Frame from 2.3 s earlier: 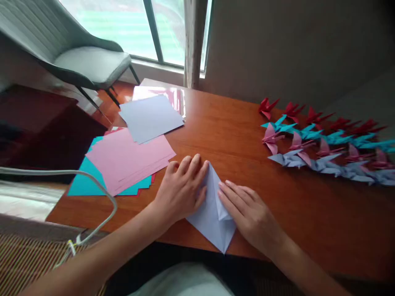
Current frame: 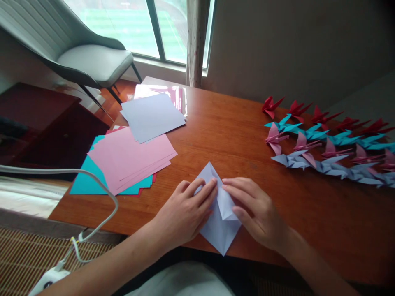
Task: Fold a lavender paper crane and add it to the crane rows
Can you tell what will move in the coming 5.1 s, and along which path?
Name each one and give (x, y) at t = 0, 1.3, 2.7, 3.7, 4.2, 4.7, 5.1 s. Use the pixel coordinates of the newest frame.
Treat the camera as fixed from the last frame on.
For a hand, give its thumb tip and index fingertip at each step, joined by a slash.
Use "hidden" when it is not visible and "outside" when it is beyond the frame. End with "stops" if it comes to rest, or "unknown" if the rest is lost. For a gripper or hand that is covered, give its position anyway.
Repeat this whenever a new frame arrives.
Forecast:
right hand: (232, 207)/(221, 188) (213, 160)/(215, 165) (212, 161)/(218, 165) (225, 185)/(232, 183) (210, 158)/(216, 159) (215, 171)/(224, 169) (224, 184)/(231, 180)

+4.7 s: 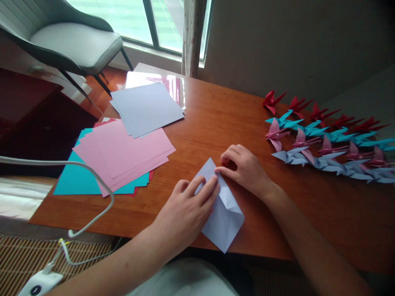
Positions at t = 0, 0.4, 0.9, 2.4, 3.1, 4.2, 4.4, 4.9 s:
creased lavender paper square: (217, 203) (217, 204) (217, 203) (210, 198) (211, 202) stops
left hand: (213, 208)/(220, 187) (213, 207)/(221, 187) (214, 207)/(221, 187) (193, 182)/(194, 162) (200, 197)/(207, 174) (220, 226)/(214, 183) stops
right hand: (215, 168)/(224, 166) (225, 181)/(232, 176) (206, 150)/(217, 151) (221, 187)/(218, 176) (213, 181)/(213, 163) (219, 180)/(212, 163) (219, 179)/(213, 160) (218, 174)/(215, 156)

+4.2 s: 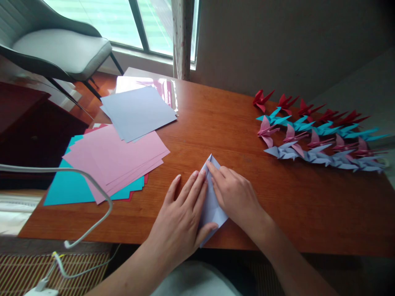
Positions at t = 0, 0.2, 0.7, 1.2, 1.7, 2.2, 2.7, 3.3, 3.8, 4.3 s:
creased lavender paper square: (210, 201) (210, 200) (211, 201) (210, 201) (210, 201) (211, 200) (211, 201) (213, 199) (215, 196) (216, 194)
right hand: (215, 180)/(207, 163) (215, 178)/(208, 160) (214, 174)/(209, 156) (213, 174)/(209, 156) (213, 174)/(209, 156) (214, 175)/(210, 156) (213, 175)/(210, 156) (206, 166)/(209, 157) (205, 163)/(210, 156) (212, 149)/(217, 151)

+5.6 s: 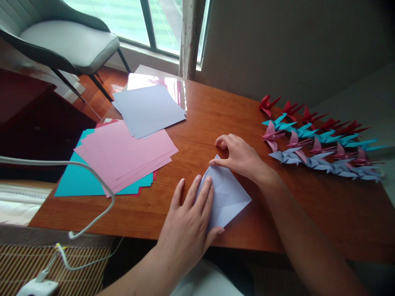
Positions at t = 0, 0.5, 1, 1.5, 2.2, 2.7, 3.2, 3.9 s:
creased lavender paper square: (222, 196) (221, 196) (221, 196) (221, 196) (221, 195) (221, 195) (221, 194) (202, 209)
left hand: (225, 225)/(215, 187) (224, 225)/(215, 187) (224, 223)/(215, 187) (224, 224)/(215, 188) (224, 224)/(216, 187) (225, 224)/(215, 187) (222, 222)/(216, 188) (192, 180)/(195, 165)
right hand: (212, 162)/(218, 149) (205, 173)/(207, 154) (205, 174)/(206, 154) (213, 161)/(218, 151) (212, 156)/(220, 147) (204, 175)/(203, 153) (220, 142)/(222, 140) (224, 181)/(224, 163)

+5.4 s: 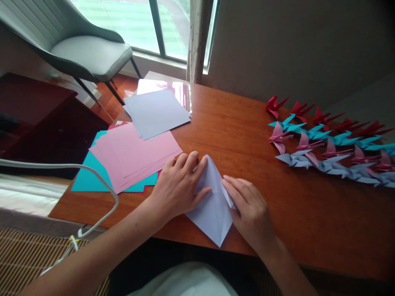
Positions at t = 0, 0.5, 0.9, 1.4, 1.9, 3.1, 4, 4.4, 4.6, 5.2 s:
left hand: (210, 186)/(207, 158) (211, 186)/(207, 157) (210, 186)/(207, 157) (210, 186)/(206, 157) (209, 193)/(210, 177) (211, 205)/(215, 180) stops
right hand: (232, 196)/(221, 182) (230, 199)/(216, 184) (228, 201)/(212, 190) (227, 200)/(211, 189) (227, 199)/(212, 188) (213, 165)/(219, 167) (218, 159)/(218, 161) (223, 172)/(217, 168) (220, 171)/(217, 168) (214, 165)/(216, 163)

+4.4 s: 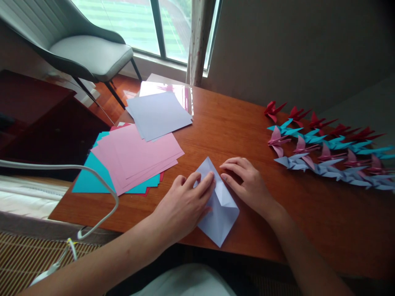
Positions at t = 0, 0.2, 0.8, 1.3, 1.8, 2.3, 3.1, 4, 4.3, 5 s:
creased lavender paper square: (215, 202) (215, 202) (215, 202) (215, 202) (215, 201) (215, 202) (216, 200) (217, 200) (212, 198) (213, 194)
left hand: (210, 207)/(216, 183) (211, 207)/(216, 183) (211, 207)/(216, 183) (212, 207)/(215, 183) (212, 205)/(217, 182) (211, 205)/(216, 183) (210, 204)/(216, 184) (206, 203)/(215, 182) (189, 195)/(185, 170) (191, 191)/(188, 169)
right hand: (224, 174)/(219, 170) (221, 173)/(219, 170) (215, 168)/(217, 165) (204, 149)/(211, 149) (219, 177)/(227, 173) (206, 151)/(213, 152) (222, 179)/(228, 176) (221, 152)/(218, 153) (231, 191)/(231, 172) (230, 184)/(218, 176)

